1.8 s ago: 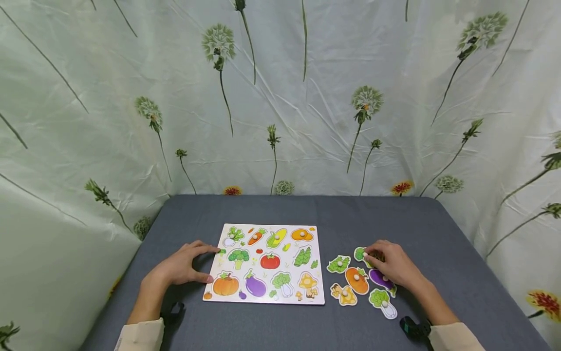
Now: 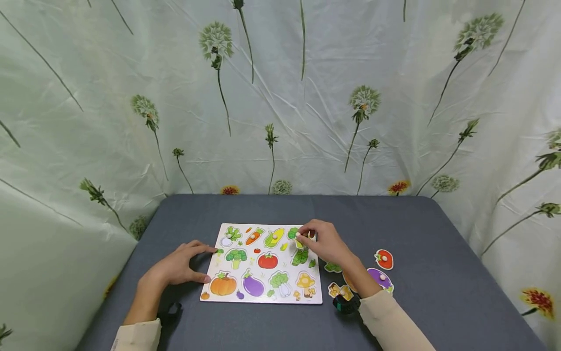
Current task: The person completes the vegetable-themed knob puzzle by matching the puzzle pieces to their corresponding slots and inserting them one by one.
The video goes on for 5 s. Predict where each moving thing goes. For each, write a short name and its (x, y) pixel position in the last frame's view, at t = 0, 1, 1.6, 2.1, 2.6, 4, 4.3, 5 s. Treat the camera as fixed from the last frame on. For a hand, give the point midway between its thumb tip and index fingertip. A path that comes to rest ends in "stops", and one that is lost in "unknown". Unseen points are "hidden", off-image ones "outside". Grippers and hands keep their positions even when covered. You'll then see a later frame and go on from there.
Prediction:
green broccoli puzzle piece: (297, 236) (249, 249) (238, 254) stops
right hand: (295, 239) (246, 252) (234, 256) (231, 259) (232, 260) (347, 248) (366, 251) (379, 261)

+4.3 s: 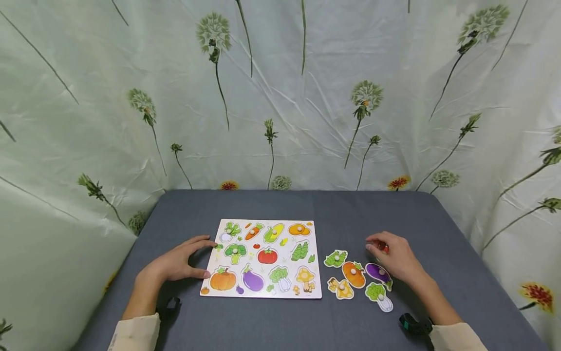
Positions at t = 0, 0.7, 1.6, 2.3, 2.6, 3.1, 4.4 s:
red tomato puzzle piece: (380, 247) (382, 255) (383, 255) (372, 248) (361, 244) (338, 240) (286, 244)
right hand: (366, 247) (379, 256) (382, 257) (372, 250) (361, 245) (338, 242) (283, 247)

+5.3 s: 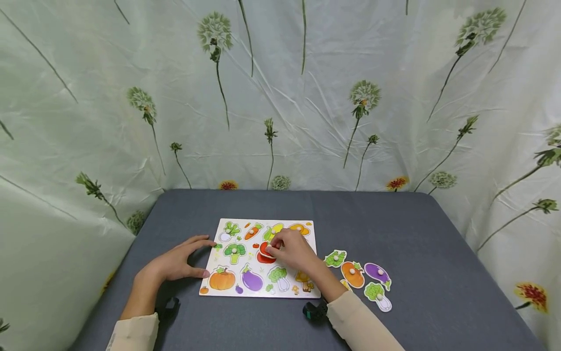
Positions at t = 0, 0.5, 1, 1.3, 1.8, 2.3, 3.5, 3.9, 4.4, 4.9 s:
right hand: (266, 252) (262, 258) (262, 258) (261, 258) (265, 255) (280, 247) (330, 250) (335, 259) stops

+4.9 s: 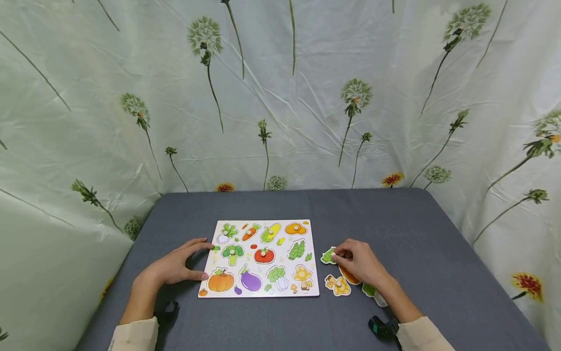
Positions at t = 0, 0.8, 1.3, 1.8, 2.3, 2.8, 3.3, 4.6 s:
green pea pod puzzle piece: (331, 255) (329, 241) (306, 239) (297, 246) stops
right hand: (331, 260) (328, 245) (305, 242) (295, 249) (294, 253) (294, 253) (295, 252) (333, 252)

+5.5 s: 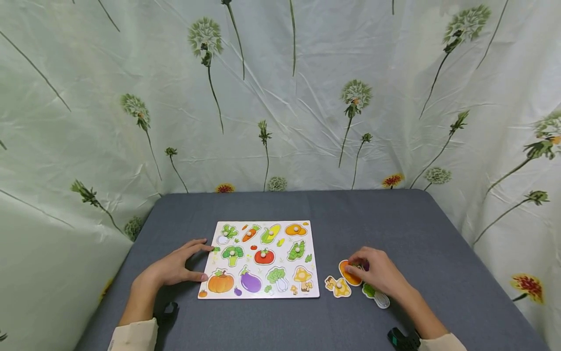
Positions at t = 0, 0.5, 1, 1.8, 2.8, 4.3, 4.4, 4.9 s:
orange pumpkin puzzle piece: (351, 272) (350, 273) (350, 272) (331, 260) (267, 262) (221, 282) stops
right hand: (345, 270) (346, 273) (348, 275) (326, 263) (263, 264) (217, 282) stops

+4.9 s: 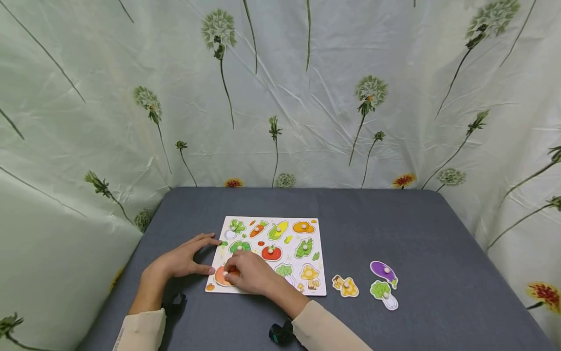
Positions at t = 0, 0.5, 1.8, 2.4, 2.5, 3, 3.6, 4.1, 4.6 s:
right hand: (221, 277) (220, 276) (220, 278) (221, 277) (223, 276) (247, 265) (284, 256) (325, 252) (363, 255)

